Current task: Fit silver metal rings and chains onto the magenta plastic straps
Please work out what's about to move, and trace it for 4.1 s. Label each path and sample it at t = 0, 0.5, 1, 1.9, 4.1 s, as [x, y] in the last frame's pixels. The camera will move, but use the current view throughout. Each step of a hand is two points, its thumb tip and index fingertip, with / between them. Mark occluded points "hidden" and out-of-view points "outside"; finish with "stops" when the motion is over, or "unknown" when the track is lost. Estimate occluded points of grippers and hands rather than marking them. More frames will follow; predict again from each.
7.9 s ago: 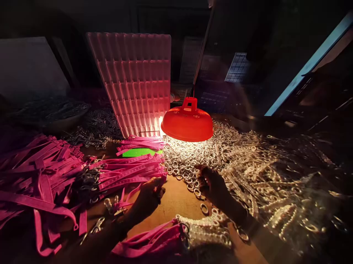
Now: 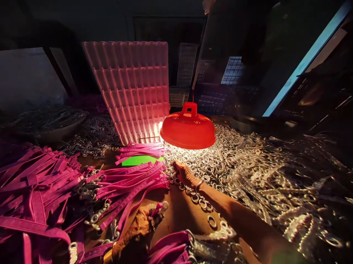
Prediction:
magenta strap with metal clasp: hidden [150, 209] [157, 203] [161, 205] [157, 205]
silver metal ring: hidden hidden [180, 185] [175, 204] [166, 198]
right hand: [178, 173]/[174, 172] [175, 156]/[172, 157] [180, 180]/[182, 185] [174, 206]/[175, 207] [165, 199]/[167, 202]

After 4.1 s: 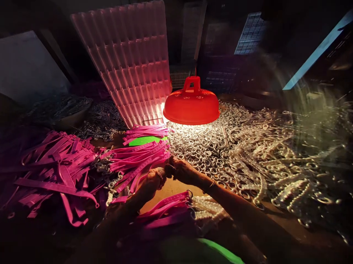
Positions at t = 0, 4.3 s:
left hand: [167, 170]/[165, 177] [171, 167]/[172, 167]
right hand: [167, 169]/[169, 171] [177, 150]/[178, 154]

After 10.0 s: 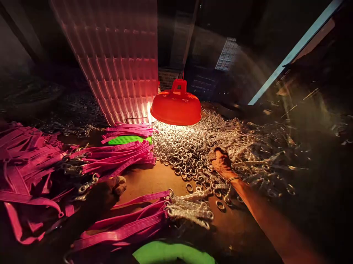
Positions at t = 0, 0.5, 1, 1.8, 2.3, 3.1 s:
magenta strap with metal clasp: hidden hidden [136, 166] [137, 174] [138, 173] [142, 171]
silver metal ring: hidden hidden hidden hidden [173, 136] [156, 166]
right hand: [212, 158]/[209, 152] [212, 153]/[211, 155] [216, 150]/[212, 148] [167, 141]/[164, 138] [172, 138]/[169, 135] [159, 168]/[156, 164]

